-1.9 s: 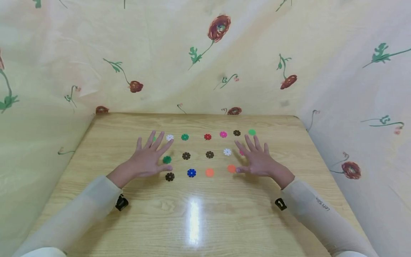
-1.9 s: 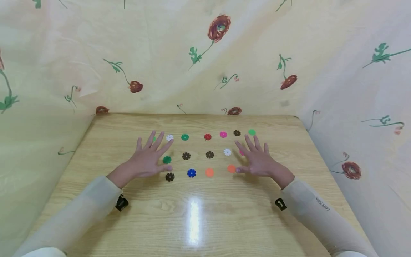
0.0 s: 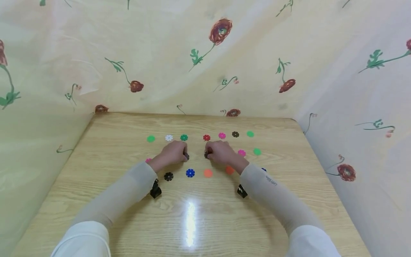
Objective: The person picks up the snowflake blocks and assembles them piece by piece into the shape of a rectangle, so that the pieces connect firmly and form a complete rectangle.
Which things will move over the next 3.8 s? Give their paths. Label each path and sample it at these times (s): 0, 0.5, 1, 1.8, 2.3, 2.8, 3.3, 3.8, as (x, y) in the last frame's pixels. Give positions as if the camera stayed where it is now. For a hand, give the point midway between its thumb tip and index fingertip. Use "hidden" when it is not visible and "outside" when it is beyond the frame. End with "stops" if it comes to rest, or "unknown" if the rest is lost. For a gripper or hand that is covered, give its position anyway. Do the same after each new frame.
brown snowflake block: (187, 156) (192, 156) (195, 157) (196, 156) (197, 158) (197, 158) (200, 159) (203, 162)
left hand: (193, 158) (198, 154) (201, 155) (202, 154) (203, 155) (203, 155) (208, 157) (211, 160)

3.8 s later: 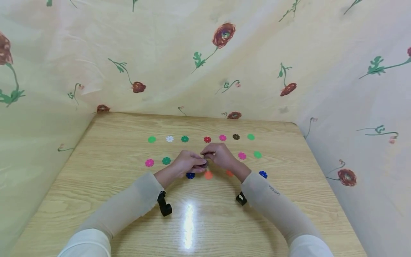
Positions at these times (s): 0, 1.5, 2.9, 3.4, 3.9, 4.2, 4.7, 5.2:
brown snowflake block: (206, 157) (209, 157) (205, 157) (204, 157) (205, 158) (204, 161) (203, 163) (200, 163)
white snowflake block: hidden (211, 149) (206, 150) (205, 152) (205, 153) (204, 155) (203, 157) (200, 157)
right hand: (209, 156) (217, 148) (212, 148) (212, 150) (211, 151) (210, 152) (213, 153) (236, 169)

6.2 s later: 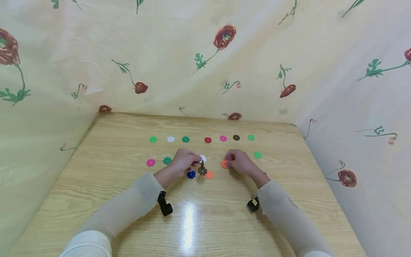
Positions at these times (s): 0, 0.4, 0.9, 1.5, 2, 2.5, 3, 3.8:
orange snowflake block: (225, 164) (216, 160) (211, 155) (209, 156) (206, 155) (206, 155) (202, 153) (206, 157)
pink snowflake block: (242, 156) (242, 156) (242, 156) (242, 156) (242, 156) (242, 156) (242, 156) (219, 158)
right hand: (232, 162) (223, 158) (217, 153) (214, 155) (212, 155) (216, 151) (249, 159) (226, 157)

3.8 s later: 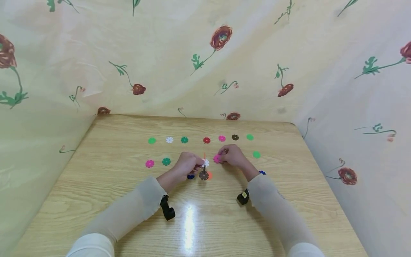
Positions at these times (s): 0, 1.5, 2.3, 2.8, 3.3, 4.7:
brown snowflake block: (204, 176) (202, 176) (203, 178) (204, 182) (202, 184) (201, 189)
brown snowflake block: (205, 169) (203, 171) (204, 171) (204, 176) (203, 178) (201, 182)
white snowflake block: (205, 163) (205, 164) (206, 166) (204, 169) (203, 170) (203, 175)
orange snowflake block: (205, 157) (205, 159) (205, 160) (204, 163) (203, 165) (203, 169)
pink snowflake block: (218, 158) (206, 153) (206, 154) (204, 158) (203, 160) (205, 164)
orange snowflake block: (210, 176) (210, 176) (210, 176) (210, 176) (210, 176) (208, 156)
right hand: (225, 157) (213, 150) (213, 151) (211, 154) (215, 162) (214, 156)

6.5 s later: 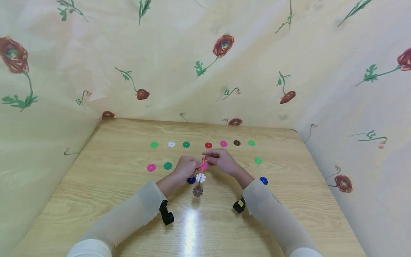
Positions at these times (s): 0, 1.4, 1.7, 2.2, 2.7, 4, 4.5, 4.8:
brown snowflake block: (198, 191) (199, 191) (200, 191) (200, 192) (200, 194) (192, 194) stops
orange snowflake block: hidden (245, 176) (227, 166) (213, 154) (208, 154) (206, 157) stops
right hand: (212, 158) (252, 176) (234, 165) (221, 152) (215, 153) (214, 156) stops

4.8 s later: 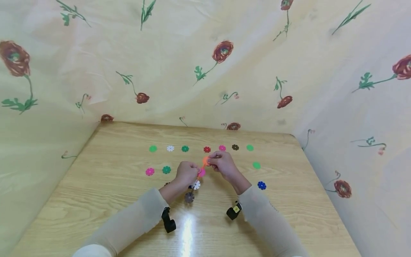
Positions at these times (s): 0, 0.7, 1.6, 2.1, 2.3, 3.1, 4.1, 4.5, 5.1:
brown snowflake block: (189, 198) (184, 196) (189, 188) (195, 184) (195, 186) (192, 205) (199, 209) (203, 208) (205, 209)
brown snowflake block: (193, 191) (187, 190) (193, 182) (198, 178) (198, 180) (195, 196) (200, 201) (203, 200) (205, 201)
white snowflake block: (196, 185) (192, 185) (197, 177) (202, 173) (202, 175) (197, 189) (200, 194) (203, 193) (206, 193)
orange snowflake block: (198, 178) (195, 179) (200, 171) (205, 168) (205, 170) (199, 182) (200, 186) (203, 185) (205, 185)
pink snowflake block: (202, 173) (199, 174) (203, 167) (208, 163) (208, 165) (200, 175) (201, 180) (203, 178) (205, 178)
orange snowflake block: (204, 167) (201, 168) (205, 161) (211, 158) (211, 160) (201, 169) (201, 173) (203, 172) (205, 172)
orange snowflake block: (206, 161) (204, 163) (208, 158) (213, 155) (213, 157) (203, 165) (202, 169) (204, 167) (205, 167)
blue snowflake block: (261, 186) (261, 186) (261, 186) (261, 186) (261, 186) (261, 186) (261, 183) (242, 175) (213, 166)
left hand: (206, 172) (204, 172) (204, 165) (200, 173) (201, 169) (209, 164) (207, 169) (209, 167) (211, 166)
right hand: (214, 160) (212, 162) (216, 157) (222, 154) (221, 155) (210, 164) (265, 183) (248, 175) (219, 167)

